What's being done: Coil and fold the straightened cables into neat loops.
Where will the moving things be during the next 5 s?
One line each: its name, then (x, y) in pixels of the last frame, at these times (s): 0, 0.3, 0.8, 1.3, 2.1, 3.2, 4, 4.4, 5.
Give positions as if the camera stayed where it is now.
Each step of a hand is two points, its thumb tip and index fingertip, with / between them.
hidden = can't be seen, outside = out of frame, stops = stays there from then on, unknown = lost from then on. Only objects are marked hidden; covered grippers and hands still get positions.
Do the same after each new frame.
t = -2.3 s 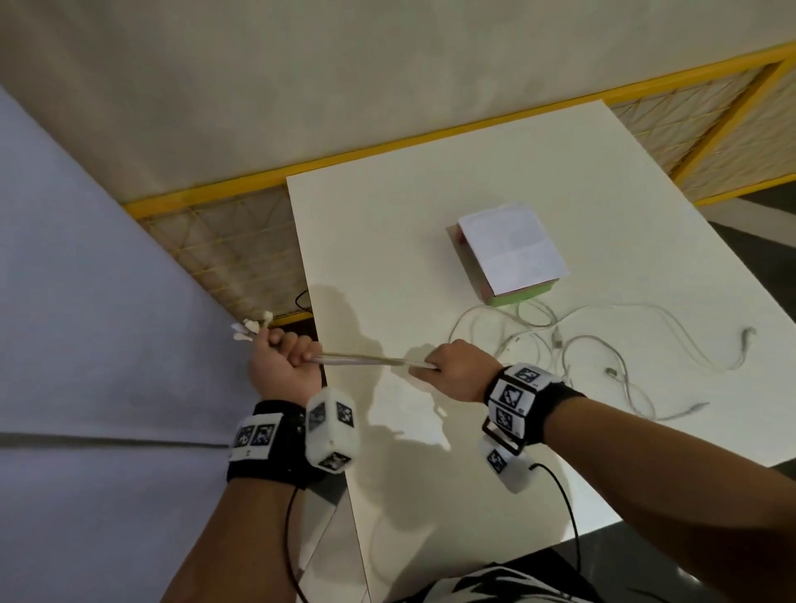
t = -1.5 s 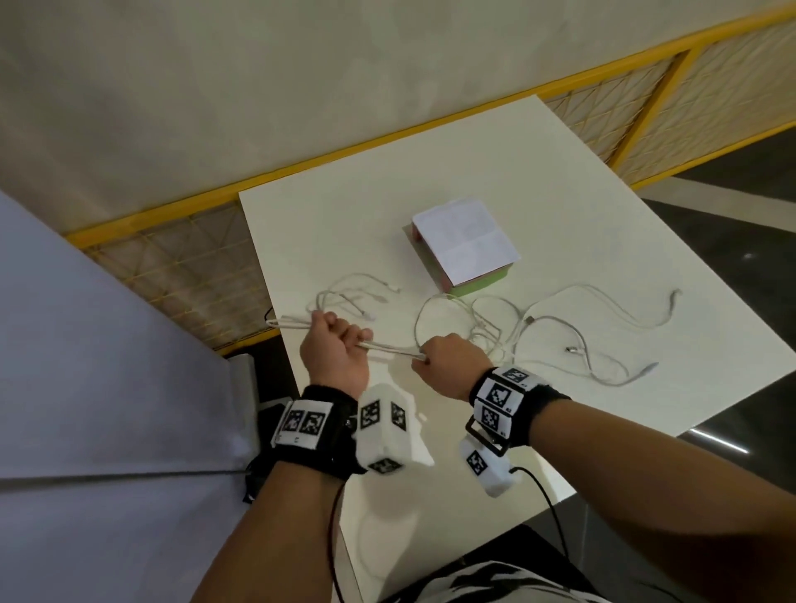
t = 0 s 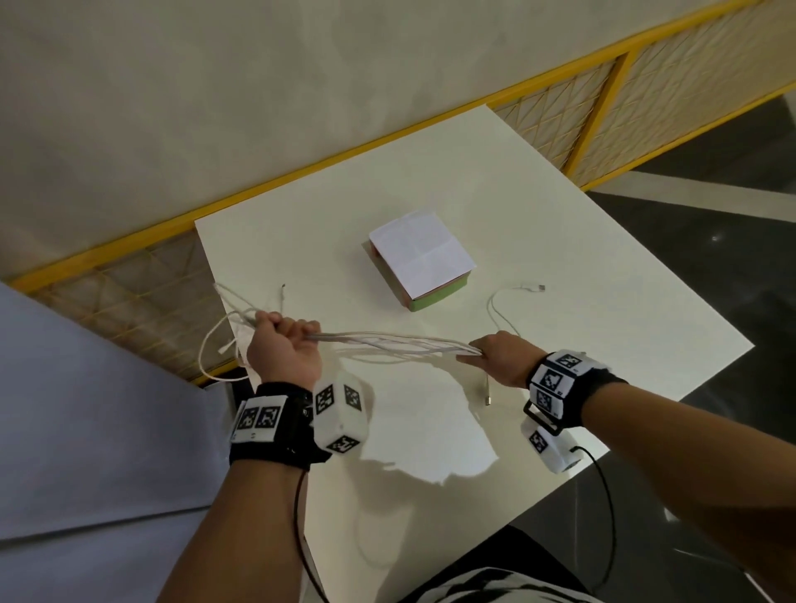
bundle of white cables: (379, 343) (375, 328) (377, 328) (387, 331) (396, 358) (371, 325) (412, 359) (420, 350) (402, 356)
left hand: (274, 315)/(278, 320) (272, 304)/(304, 298) (397, 337)/(425, 371) (414, 322)/(419, 340) (336, 316)/(332, 337) (386, 320)/(374, 342) (320, 333)/(306, 356) (317, 333)/(304, 358) (346, 334)/(334, 357)
right hand: (459, 355)/(480, 372) (459, 348)/(482, 369) (450, 344)/(482, 363) (433, 372)/(461, 385) (503, 360)/(533, 377) (407, 366)/(396, 334) (494, 357)/(516, 361) (517, 333)/(539, 336) (408, 387)/(399, 321)

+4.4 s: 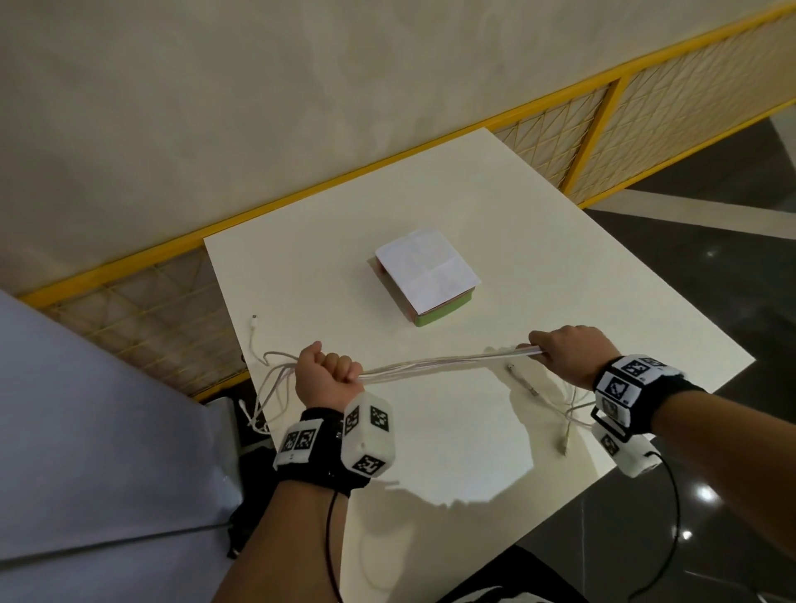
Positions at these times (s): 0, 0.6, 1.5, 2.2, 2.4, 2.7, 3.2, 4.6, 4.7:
bundle of white cables: (429, 364) (412, 371) (429, 358) (454, 374) (497, 345) (488, 348) (489, 340) (408, 396) (406, 396)
left hand: (327, 348)/(316, 373) (357, 349)/(346, 371) (270, 349)/(264, 379) (283, 376)/(278, 403) (314, 365)/(310, 396) (294, 367)/(296, 399) (336, 379)/(338, 363) (418, 385)/(400, 377) (415, 388)/(399, 381)
right hand: (523, 347)/(545, 351) (418, 402)/(408, 336) (476, 344)/(499, 352) (503, 404)/(475, 319) (401, 426)/(382, 346) (364, 397)/(382, 407) (391, 375)/(418, 379) (346, 313)/(382, 341) (357, 311)/(386, 331)

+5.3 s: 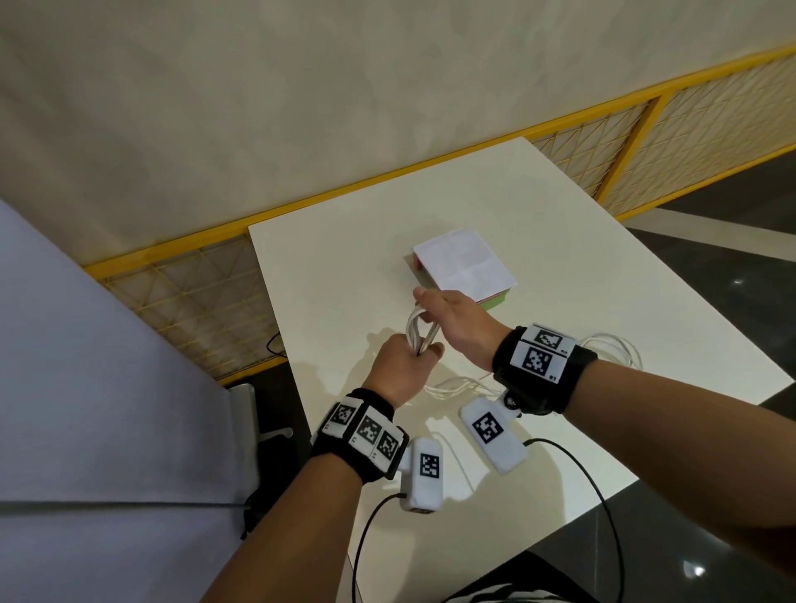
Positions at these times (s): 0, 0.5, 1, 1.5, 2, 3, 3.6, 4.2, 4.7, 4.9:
bundle of white cables: (438, 370) (432, 380) (444, 386) (435, 357) (436, 347) (436, 364) (432, 354) (427, 347) (429, 344) (420, 346)
left hand: (441, 341)/(431, 361) (421, 322)/(418, 351) (420, 337)/(389, 360) (404, 325)/(437, 366) (483, 379)/(454, 363) (454, 380)/(464, 391) (481, 381)/(464, 375) (445, 380)/(450, 384) (449, 353)/(451, 371) (438, 333)/(448, 345)
right hand: (416, 286)/(421, 320) (414, 346)/(406, 365) (458, 378)/(466, 377) (418, 327)/(420, 291) (457, 324)/(437, 324) (442, 331)/(447, 335) (434, 332)/(439, 340) (431, 339)/(412, 322) (434, 329)/(403, 318) (424, 344)/(426, 290)

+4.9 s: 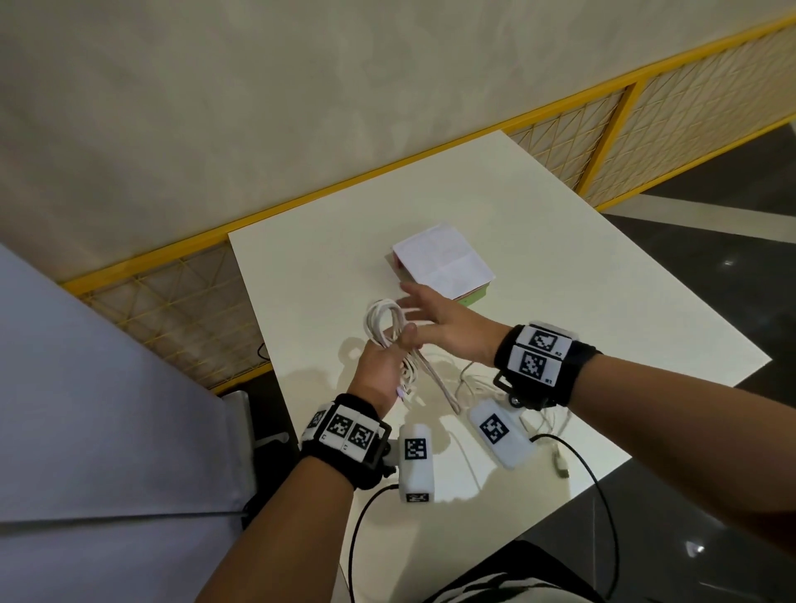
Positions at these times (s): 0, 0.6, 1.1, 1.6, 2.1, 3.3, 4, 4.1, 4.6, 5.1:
bundle of white cables: (396, 344) (372, 346) (369, 365) (405, 368) (413, 371) (417, 364) (409, 359) (407, 354) (399, 349) (390, 350)
left hand: (413, 330)/(422, 342) (376, 310)/(384, 329) (382, 340)/(367, 365) (423, 356)/(401, 380) (405, 326)/(419, 375) (443, 376)/(436, 378) (450, 377)/(423, 381) (444, 372)/(419, 376) (420, 348)/(425, 360) (430, 365)/(418, 345)
right hand: (396, 343)/(399, 289) (422, 400)/(437, 424) (447, 361)/(465, 361) (419, 343)/(393, 306) (428, 329)/(397, 300) (435, 329)/(433, 335) (425, 328)/(431, 334) (421, 327)/(417, 325) (422, 351)/(406, 309) (403, 317)/(410, 335)

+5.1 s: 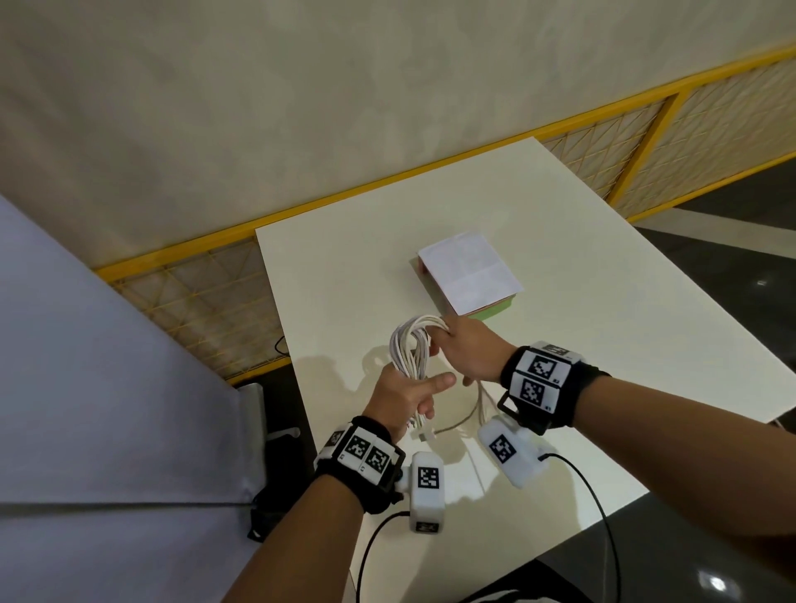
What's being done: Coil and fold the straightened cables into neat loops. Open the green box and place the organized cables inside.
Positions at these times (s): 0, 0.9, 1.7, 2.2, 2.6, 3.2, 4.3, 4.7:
bundle of white cables: (414, 358) (416, 370) (397, 353) (394, 378) (424, 405) (422, 419) (404, 341) (426, 302)
green box drawer: (493, 310) (493, 310) (493, 310) (493, 310) (493, 310) (493, 310) (493, 310) (509, 242)
left hand: (455, 377)/(442, 355) (453, 383)/(446, 369) (424, 343)/(424, 341) (422, 370)/(407, 382) (448, 410)/(437, 423) (453, 429)/(451, 428) (426, 349)/(419, 357) (445, 307)/(439, 315)
right hand: (430, 326)/(434, 344) (430, 359)/(438, 372) (433, 430)/(432, 434) (455, 410)/(471, 405) (444, 381)/(435, 376) (452, 391)/(395, 384) (501, 349)/(490, 318) (503, 341)/(490, 303)

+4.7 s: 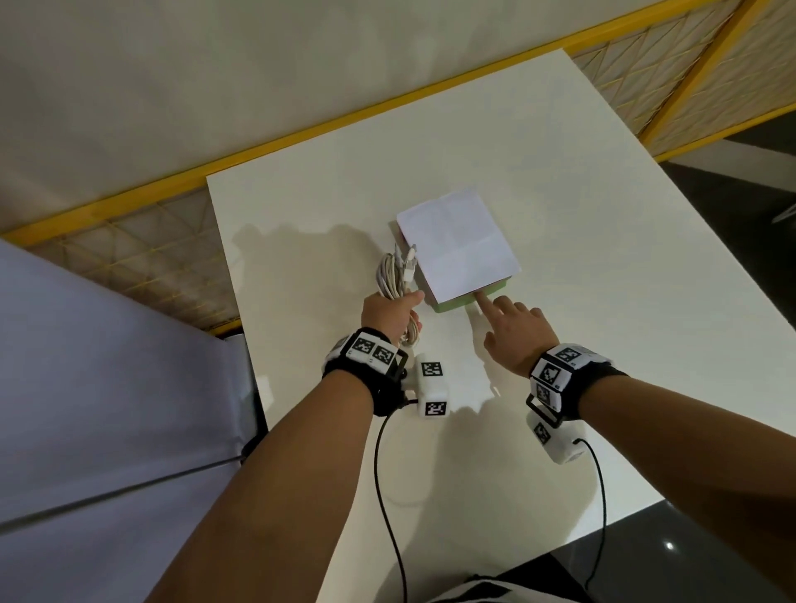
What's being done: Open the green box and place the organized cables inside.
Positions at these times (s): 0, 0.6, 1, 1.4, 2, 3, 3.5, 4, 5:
bundle of white cables: (398, 288) (413, 289) (414, 288) (413, 288) (432, 295) (498, 315) (491, 321) (475, 310) (470, 308)
green box drawer: (471, 296) (485, 317) (493, 327) (492, 329) (503, 316) (489, 337) (490, 332) (493, 326) (493, 326)
left hand: (421, 294)/(414, 305) (435, 300)/(430, 306) (435, 300)/(430, 305) (436, 300)/(432, 305) (453, 281)/(474, 294) (476, 325)/(478, 321) (471, 338)/(457, 323) (473, 337)/(459, 326) (446, 313)/(448, 292)
right hand: (491, 334)/(479, 287) (500, 341)/(508, 346) (517, 367)/(521, 364) (518, 372)/(523, 370) (438, 338)/(443, 290) (507, 352)/(525, 337) (504, 351)/(518, 353) (485, 339)/(507, 312) (473, 314)/(484, 284)

